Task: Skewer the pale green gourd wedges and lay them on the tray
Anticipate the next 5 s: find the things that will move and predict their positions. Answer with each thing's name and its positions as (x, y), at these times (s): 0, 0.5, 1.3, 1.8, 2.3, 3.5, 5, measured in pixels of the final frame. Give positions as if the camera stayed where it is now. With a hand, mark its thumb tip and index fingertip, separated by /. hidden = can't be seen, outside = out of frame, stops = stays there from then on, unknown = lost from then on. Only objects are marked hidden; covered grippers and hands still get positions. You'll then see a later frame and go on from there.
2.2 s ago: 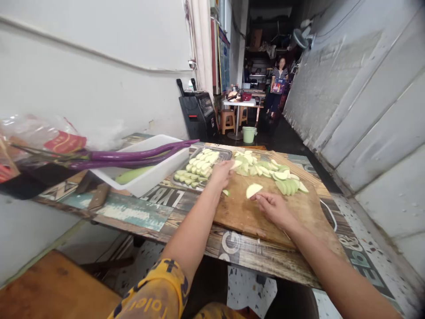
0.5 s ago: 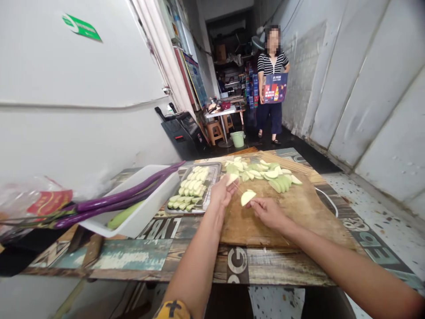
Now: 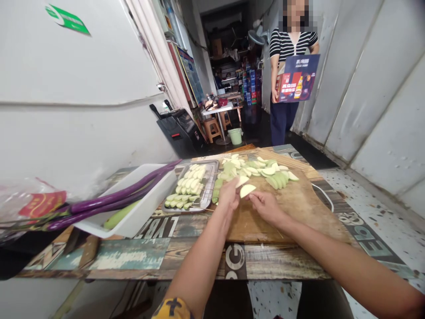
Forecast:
bamboo skewer with gourd wedges: (247, 191) (248, 189) (276, 168) (261, 175) (247, 192) stops
pale green gourd wedge: (242, 180) (245, 180) (275, 160) (257, 169) (240, 186) stops
left hand: (238, 175)/(239, 176) (241, 175)/(243, 178) (251, 176)/(247, 172) (243, 168)/(241, 171) (225, 175)/(222, 171) (220, 173)/(219, 171) (227, 174)/(228, 172)
right hand: (250, 197)/(245, 203) (252, 193)/(247, 199) (276, 174)/(268, 176) (263, 182)/(256, 186) (252, 197)/(247, 202) (250, 199)/(247, 204) (250, 200)/(247, 206)

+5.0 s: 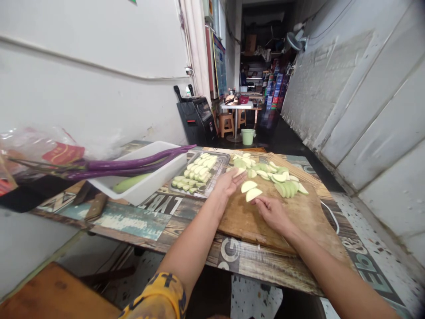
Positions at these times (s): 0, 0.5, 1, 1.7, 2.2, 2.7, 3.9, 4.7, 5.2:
bamboo skewer with gourd wedges: (253, 194) (254, 191) (255, 188) (260, 183) (261, 184) (262, 185) (258, 189) (256, 191) (286, 174)
pale green gourd wedge: (248, 186) (250, 184) (251, 181) hidden hidden hidden (252, 176) (250, 182) (283, 165)
pale green gourd wedge: (240, 172) (244, 175) (247, 173) hidden hidden hidden hidden (246, 175) (280, 158)
left hand: (238, 170)/(239, 168) (244, 172)/(245, 171) (246, 170)/(249, 170) (259, 176)/(262, 176) (261, 177)/(267, 178) (261, 178)/(268, 179) (254, 170)/(261, 173) (242, 165)/(250, 169) (259, 170)/(258, 170)
right hand: (257, 201)/(251, 205) (257, 198)/(252, 201) (258, 196)/(252, 199) (260, 193)/(257, 200) (261, 193)/(257, 201) (261, 191)/(257, 198) (261, 192)/(257, 198) (259, 196)/(256, 201) (281, 181)/(276, 184)

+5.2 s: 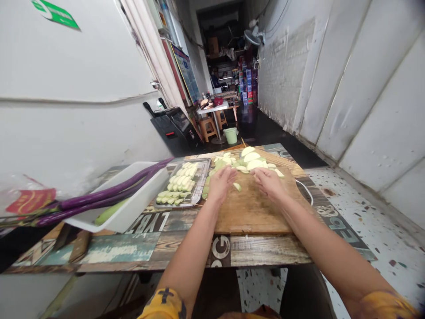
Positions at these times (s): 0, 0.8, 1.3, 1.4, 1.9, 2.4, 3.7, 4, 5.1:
bamboo skewer with gourd wedges: (256, 164) (285, 152) (273, 155) (268, 158) (233, 190) (233, 187) stops
pale green gourd wedge: (252, 157) (287, 144) (274, 147) (268, 150) (226, 184) (227, 182) stops
pale green gourd wedge: (248, 151) (287, 137) (273, 140) (266, 142) (219, 181) (220, 178) (222, 177) stops
pale green gourd wedge: hidden hidden hidden (247, 165) (208, 167) (210, 167) (214, 166) (215, 166) (220, 170)
left hand: (232, 167)/(233, 166) (257, 169)/(262, 161) unknown
right hand: (253, 171)/(250, 175) (282, 156)/(277, 159) (271, 161)/(264, 162) (266, 165)/(260, 166) (237, 195)/(234, 201) (236, 193)/(234, 198) (236, 192)/(236, 197) stops

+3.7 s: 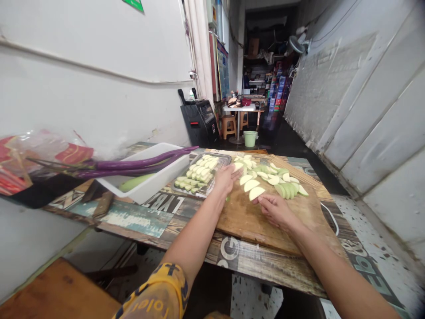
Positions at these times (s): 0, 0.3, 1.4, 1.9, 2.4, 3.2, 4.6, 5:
pale green gourd wedge: (238, 166) (239, 166) (243, 171) (244, 169) (243, 169) (243, 164) (229, 163) (232, 164)
left hand: (236, 165)/(235, 165) (236, 163)/(236, 164) (241, 167)/(241, 169) (244, 167)/(244, 168) (246, 169)/(244, 169) (243, 165)/(247, 163) (227, 163)/(229, 161) (230, 163)/(230, 161)
right hand: (258, 198)/(255, 203) (257, 197)/(255, 202) (258, 195)/(255, 201) (259, 194)/(256, 200) (261, 195)/(257, 200) (263, 196)/(257, 192) (259, 200)/(253, 201) (259, 199)/(253, 201)

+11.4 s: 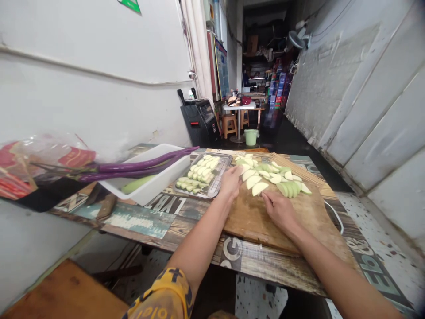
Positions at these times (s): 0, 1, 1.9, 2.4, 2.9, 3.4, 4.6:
bamboo skewer with gourd wedges: (259, 188) (262, 186) (252, 193) stops
pale green gourd wedge: (253, 181) (256, 179) (245, 187) stops
pale green gourd wedge: (249, 175) (251, 173) (239, 181) stops
pale green gourd wedge: (244, 168) (160, 199) (218, 166) (219, 167) (221, 168) (226, 170) (232, 173)
left hand: (243, 166)/(244, 165) (163, 206)/(156, 209) (215, 165)/(217, 163) (217, 164)/(218, 163) (220, 164)/(219, 165) (223, 167)/(224, 167) (229, 171)/(230, 170)
right hand: (264, 196)/(259, 197) (265, 195)/(262, 194) (258, 203)/(254, 206) (257, 204)/(255, 210) (257, 205)/(255, 210) (256, 204)/(254, 209) (256, 203)/(252, 206)

